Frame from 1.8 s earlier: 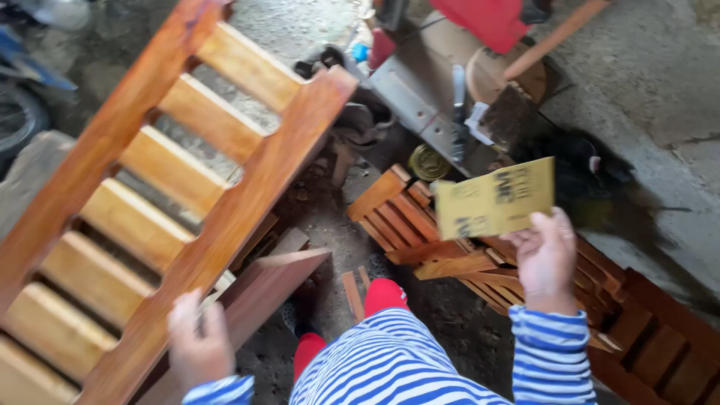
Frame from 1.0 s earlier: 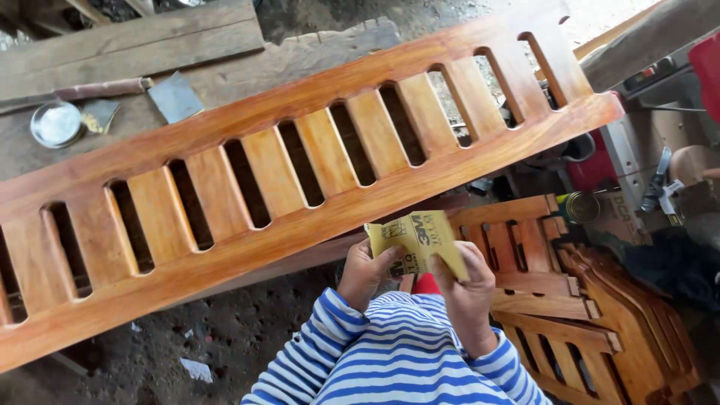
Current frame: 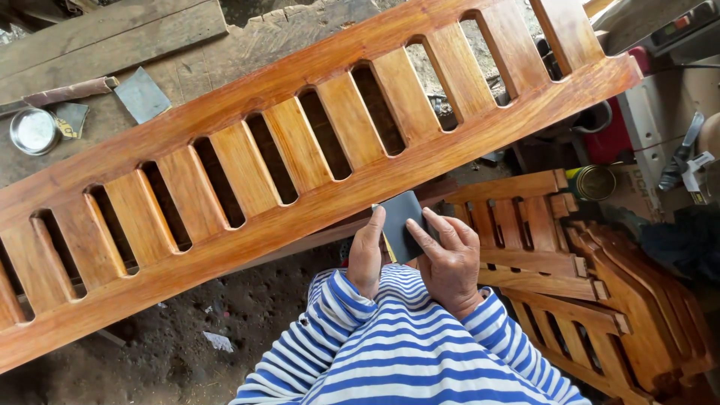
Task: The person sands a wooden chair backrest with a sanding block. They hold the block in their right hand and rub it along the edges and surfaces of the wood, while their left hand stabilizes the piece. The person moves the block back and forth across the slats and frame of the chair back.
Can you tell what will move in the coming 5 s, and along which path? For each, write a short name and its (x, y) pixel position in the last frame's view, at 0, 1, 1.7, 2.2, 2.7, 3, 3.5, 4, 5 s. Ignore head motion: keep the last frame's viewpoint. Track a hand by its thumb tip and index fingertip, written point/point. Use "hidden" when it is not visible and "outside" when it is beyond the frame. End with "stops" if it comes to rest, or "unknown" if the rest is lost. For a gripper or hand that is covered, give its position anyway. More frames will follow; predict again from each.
sandpaper sheet, dark gray with yellow 3M backing: (403, 225) (340, 234) (274, 232) (272, 230) (239, 189) (221, 152) (213, 106) (217, 110) (221, 95)
left hand: (382, 207)/(403, 215) (329, 216)/(328, 211) (262, 199)/(265, 211) (251, 202)/(257, 215) (213, 155)/(220, 171) (202, 118)/(199, 136) (213, 73)/(206, 81) (216, 83)/(220, 76) (226, 74)/(228, 68)
right hand: (425, 242)/(407, 224) (353, 223)/(362, 233) (279, 228)/(281, 236) (273, 244)/(278, 251) (310, 181)/(305, 181) (338, 112)/(349, 97) (329, 103)/(357, 77) (329, 101)/(359, 73) (328, 106)/(360, 66)

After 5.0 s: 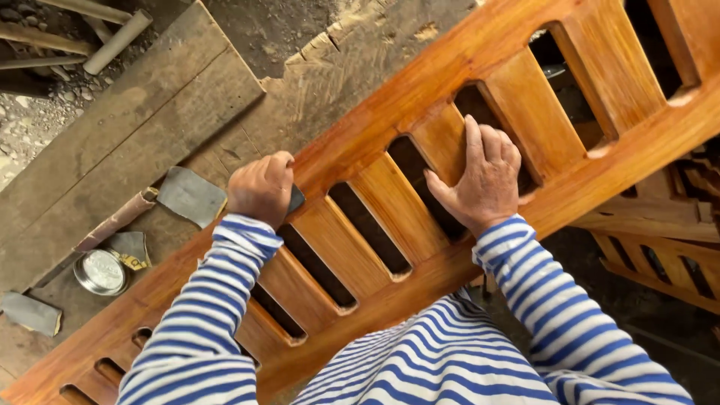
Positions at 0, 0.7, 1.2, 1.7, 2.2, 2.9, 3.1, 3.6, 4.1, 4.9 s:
sandpaper sheet, dark gray with yellow 3M backing: (291, 198) (378, 138) (402, 107) (311, 173) (395, 86) (451, 99) (489, 56) (299, 196) (507, 43) (344, 143)
left hand: (285, 167)/(288, 161) (372, 102)/(389, 88) (406, 61)/(424, 43) (303, 139)/(311, 131) (389, 39)/(403, 16) (460, 52)/(477, 40) (485, 38)/(505, 20) (298, 162)/(299, 156) (488, 14)/(499, 19) (347, 108)/(351, 96)

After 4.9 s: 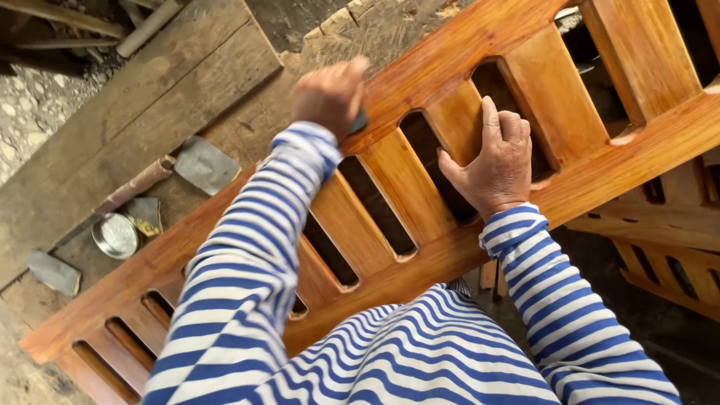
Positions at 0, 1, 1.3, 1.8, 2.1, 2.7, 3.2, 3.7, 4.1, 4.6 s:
sandpaper sheet, dark gray with yellow 3M backing: (356, 120) (383, 132) (437, 83) (261, 202) (405, 89) (267, 200) (375, 122) (378, 126) (430, 101) outside
left hand: (361, 85)/(365, 72) (385, 97)/(389, 89) (434, 37)/(450, 15) (247, 173)/(259, 161) (401, 39)/(416, 19) (260, 163)/(261, 152) (374, 79)/(380, 72) (374, 85)/(376, 61) (425, 55)/(443, 44) outside
right hand: (448, 155)/(488, 98) (451, 158)/(488, 99) (442, 155)/(488, 103) (440, 151)/(484, 99) (441, 151)/(485, 96) (444, 156)/(478, 101) (450, 156)/(486, 98) (467, 140)/(492, 115) (529, 118)/(610, 64) (546, 113)/(611, 66)

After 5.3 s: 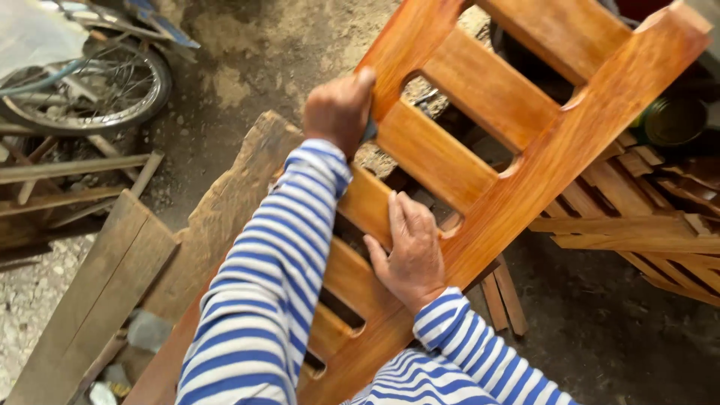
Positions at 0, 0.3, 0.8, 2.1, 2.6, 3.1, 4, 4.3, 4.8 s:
sandpaper sheet, dark gray with yellow 3M backing: (367, 129) (407, 49) (253, 277) (315, 193) (353, 123) (391, 53) (439, 38) (430, 73) (344, 124)
left hand: (367, 88)/(369, 83) (399, 7)/(402, 2) (236, 249)/(240, 243) (314, 155)/(318, 147) unknown
right hand: (370, 240)/(392, 194) (372, 237)/(395, 191) (365, 240)/(388, 192) (372, 233)/(392, 184) (386, 221)/(394, 200) (371, 227)/(394, 181) (380, 230)/(395, 177) (404, 207)/(398, 219) (367, 236)/(385, 186)

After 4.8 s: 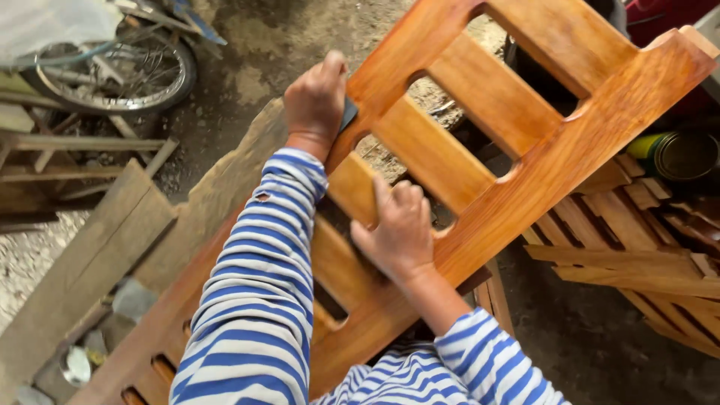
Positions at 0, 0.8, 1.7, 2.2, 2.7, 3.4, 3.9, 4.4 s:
sandpaper sheet, dark gray with yellow 3M backing: (345, 113) (203, 303) (316, 174) (243, 279) (246, 271) (156, 355) (233, 272) (199, 301)
left hand: (339, 69)/(339, 71) (198, 273)/(199, 267) (300, 137)/(300, 127) (228, 245)/(230, 246) (227, 240)/(231, 241) (145, 324)/(145, 313) (231, 240)/(237, 234) (194, 271)/(196, 268)
right hand: (356, 222)/(378, 173) (357, 254)/(390, 224) (350, 236)/(392, 204) (349, 239)/(375, 206) (369, 229)/(403, 211) (304, 312)/(313, 283) (303, 304)/(309, 273) (303, 310)/(310, 281)

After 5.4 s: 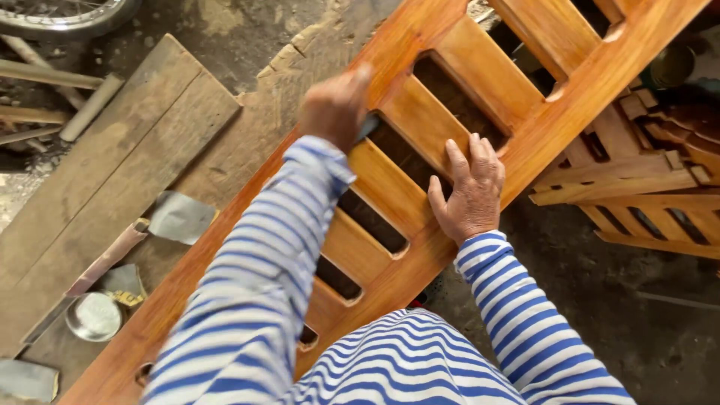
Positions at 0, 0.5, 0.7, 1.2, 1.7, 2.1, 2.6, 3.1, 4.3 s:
sandpaper sheet, dark gray with yellow 3M backing: (366, 125) (372, 121) (434, 49) (333, 134) (308, 197) (389, 74) (212, 286) (349, 126) (275, 236)
left hand: (362, 104)/(366, 72) (372, 91)/(377, 67) (428, 16)/outside (325, 99)/(327, 79) (295, 170)/(306, 156) (370, 37)/(381, 6) (200, 250)/(198, 241) (339, 84)/(347, 73) (265, 208)/(264, 200)

